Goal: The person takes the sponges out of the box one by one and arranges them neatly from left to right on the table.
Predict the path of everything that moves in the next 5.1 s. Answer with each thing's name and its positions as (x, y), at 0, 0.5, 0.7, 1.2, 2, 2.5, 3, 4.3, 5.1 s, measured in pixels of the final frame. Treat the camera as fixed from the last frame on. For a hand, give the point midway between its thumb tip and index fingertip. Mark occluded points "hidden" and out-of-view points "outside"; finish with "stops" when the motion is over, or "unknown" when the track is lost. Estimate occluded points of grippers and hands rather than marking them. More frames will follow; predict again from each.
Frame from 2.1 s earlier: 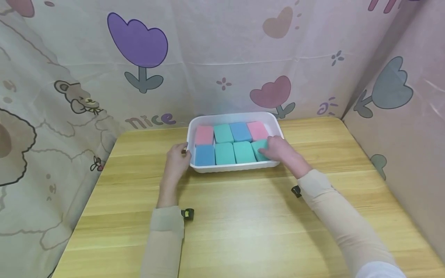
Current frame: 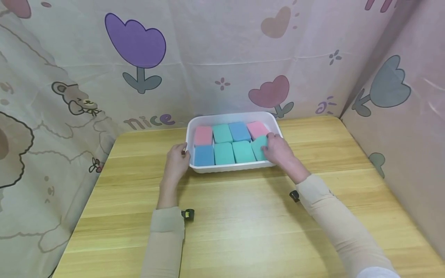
green sponge: (261, 148) (262, 146) (262, 144) (258, 139) (229, 155) (207, 178) (196, 193) (182, 193) (182, 193)
right hand: (263, 142) (265, 137) (265, 134) (262, 129) (234, 148) (210, 170) (197, 185) (185, 192) (185, 184)

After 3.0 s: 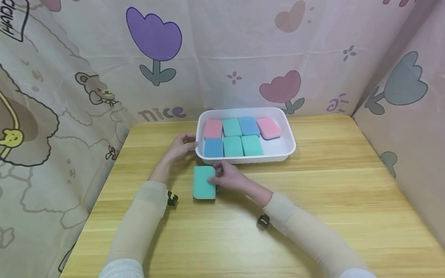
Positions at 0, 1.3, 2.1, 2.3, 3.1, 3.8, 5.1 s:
green sponge: (204, 182) (192, 182) stops
right hand: (206, 174) (194, 181) (195, 173) (197, 171) (232, 147) (259, 133) (249, 144)

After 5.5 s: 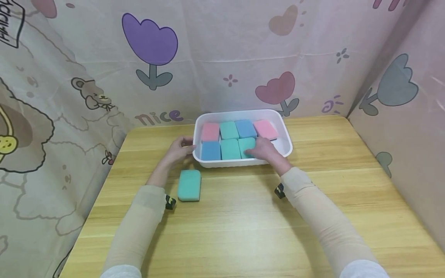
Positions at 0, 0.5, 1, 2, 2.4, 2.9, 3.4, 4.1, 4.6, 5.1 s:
green sponge: (249, 148) (248, 147) (249, 146) (248, 139) (246, 136) (239, 138) (229, 149) (213, 171) (210, 181) (211, 185)
right hand: (246, 147) (248, 144) (249, 143) (250, 133) (248, 131) (242, 134) (232, 143) (214, 163) (212, 174) (212, 179)

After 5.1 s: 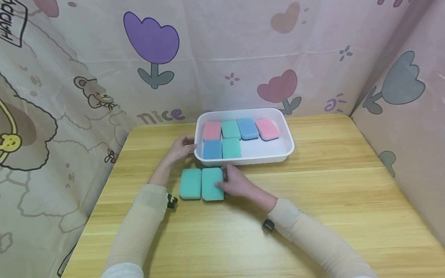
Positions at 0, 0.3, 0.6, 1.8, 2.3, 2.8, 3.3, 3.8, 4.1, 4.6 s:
left hand: (190, 143) (190, 143) (190, 142) (190, 142) (190, 142) (190, 142) (188, 136) (201, 129) (206, 134) (208, 142)
right hand: (214, 177) (214, 178) (214, 177) (238, 148) (286, 128) (290, 134) stops

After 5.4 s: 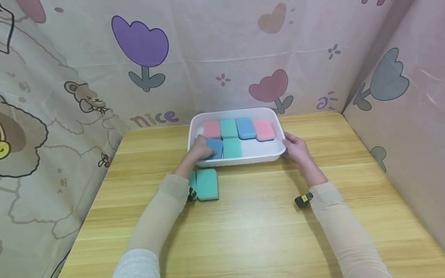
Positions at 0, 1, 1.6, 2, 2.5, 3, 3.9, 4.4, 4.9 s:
blue sponge: (214, 149) (217, 146) (217, 142) (219, 144) (226, 154) (233, 169) (235, 182) (233, 184) (231, 183)
left hand: (205, 145) (205, 139) (203, 135) (204, 137) (213, 146) (221, 160) (225, 174) stops

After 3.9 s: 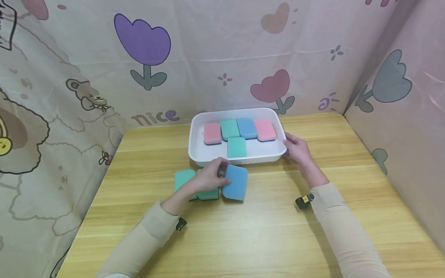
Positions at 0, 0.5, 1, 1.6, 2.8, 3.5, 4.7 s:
left hand: (226, 173) (223, 175) (223, 174) (223, 176) (223, 168) (217, 139) (231, 146)

